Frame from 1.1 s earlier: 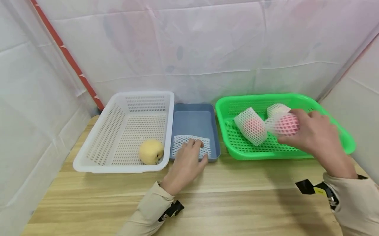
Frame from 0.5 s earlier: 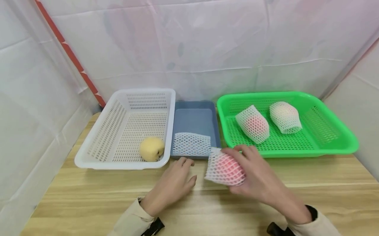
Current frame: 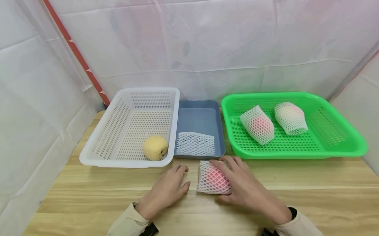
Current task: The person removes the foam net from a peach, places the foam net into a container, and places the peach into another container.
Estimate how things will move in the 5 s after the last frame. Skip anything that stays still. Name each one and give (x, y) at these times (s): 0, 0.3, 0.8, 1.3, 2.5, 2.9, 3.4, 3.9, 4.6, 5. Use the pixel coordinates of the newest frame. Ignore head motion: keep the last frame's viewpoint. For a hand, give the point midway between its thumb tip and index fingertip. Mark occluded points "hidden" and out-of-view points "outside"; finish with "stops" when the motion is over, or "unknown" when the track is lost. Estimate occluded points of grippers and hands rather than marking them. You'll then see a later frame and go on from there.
pink peach: (218, 178) (220, 172) (220, 172) (220, 172) (218, 176) (228, 156) (216, 123) (211, 128) (208, 131) (208, 131)
white foam net: (214, 178) (220, 172) (220, 172) (220, 172) (215, 177) (226, 157) (215, 124) (209, 130) stops
left hand: (193, 179) (193, 178) (192, 177) (193, 176) (199, 180) (200, 156) (188, 129) (191, 125) (192, 128) (198, 129)
right hand: (220, 181) (231, 173) (235, 168) (233, 170) (227, 178) (235, 158) (225, 125) (218, 131) stops

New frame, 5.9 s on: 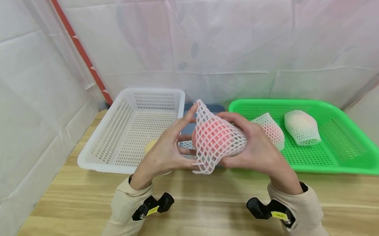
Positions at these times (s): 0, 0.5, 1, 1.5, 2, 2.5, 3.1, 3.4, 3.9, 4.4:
pink peach: (211, 137) (208, 139) (205, 139) (203, 140) (198, 137) (196, 135) (190, 130) (182, 126) (177, 123) (176, 123)
white foam net: (217, 138) (219, 140) (217, 138) (217, 137) (215, 132) (214, 128) (214, 126) (217, 123) (220, 121) (221, 116)
left hand: (207, 134) (212, 134) (214, 133) (214, 132) (207, 128) (203, 125) (198, 126) (196, 125) (190, 121) (189, 120)
right hand: (223, 139) (221, 140) (219, 139) (219, 139) (223, 137) (230, 135) (238, 132) (243, 127) (244, 123) (243, 119)

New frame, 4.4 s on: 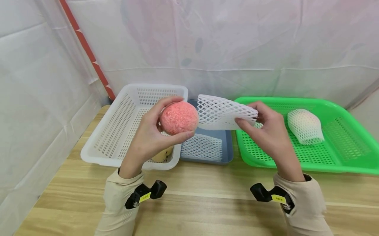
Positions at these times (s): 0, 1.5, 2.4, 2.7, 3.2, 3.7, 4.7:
pink peach: (179, 119) hidden (180, 120) (181, 120) (178, 120) (169, 127) (137, 142)
white foam net: (224, 113) (212, 121) (205, 123) (200, 130) (200, 132) (198, 129) (199, 126)
right hand: (247, 116) (234, 123) (220, 129) (211, 138) (200, 150) (201, 139) (185, 145)

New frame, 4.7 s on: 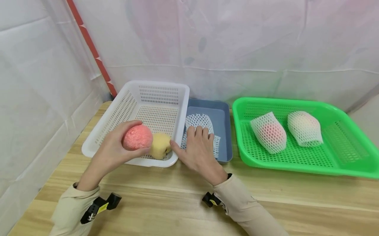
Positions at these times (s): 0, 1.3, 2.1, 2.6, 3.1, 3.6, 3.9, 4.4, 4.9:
pink peach: (138, 139) (129, 145) (130, 146) (129, 149) (168, 117) stops
white foam net: (199, 125) (207, 131) stops
left hand: (150, 137) (134, 148) (136, 146) (137, 140) (166, 134) (188, 131) (215, 134) (247, 145) (248, 146)
right hand: (185, 143) (185, 143) (185, 144) (185, 144) (232, 133) (282, 131) (289, 131) (283, 131) (282, 132)

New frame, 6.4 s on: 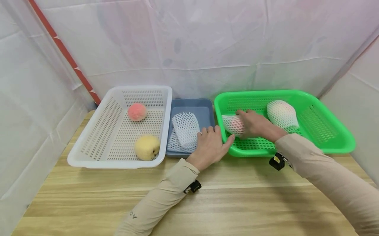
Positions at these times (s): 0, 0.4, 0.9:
pink and yellow peach: (239, 125) (243, 115) (248, 109)
white foam net: (235, 125) (238, 114) (243, 108)
left hand: (232, 138) (231, 134) (210, 126)
right hand: (246, 125) (249, 116) (253, 109)

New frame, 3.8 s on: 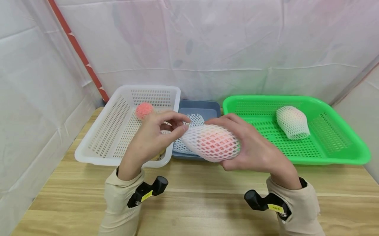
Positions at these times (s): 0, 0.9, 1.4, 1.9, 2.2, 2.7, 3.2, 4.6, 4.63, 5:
pink and yellow peach: (218, 143) (224, 137) (222, 134) (221, 135) (220, 133) (214, 128) (208, 127) (202, 126) stops
white foam net: (212, 142) (216, 135) (215, 134) (214, 134) (213, 132) (211, 128) (208, 129) (204, 126) stops
left hand: (193, 126) (195, 123) (191, 129) (201, 126) (200, 125) (199, 121) (200, 121) (198, 118) stops
right hand: (220, 145) (223, 139) (224, 136) (224, 136) (224, 134) (224, 129) stops

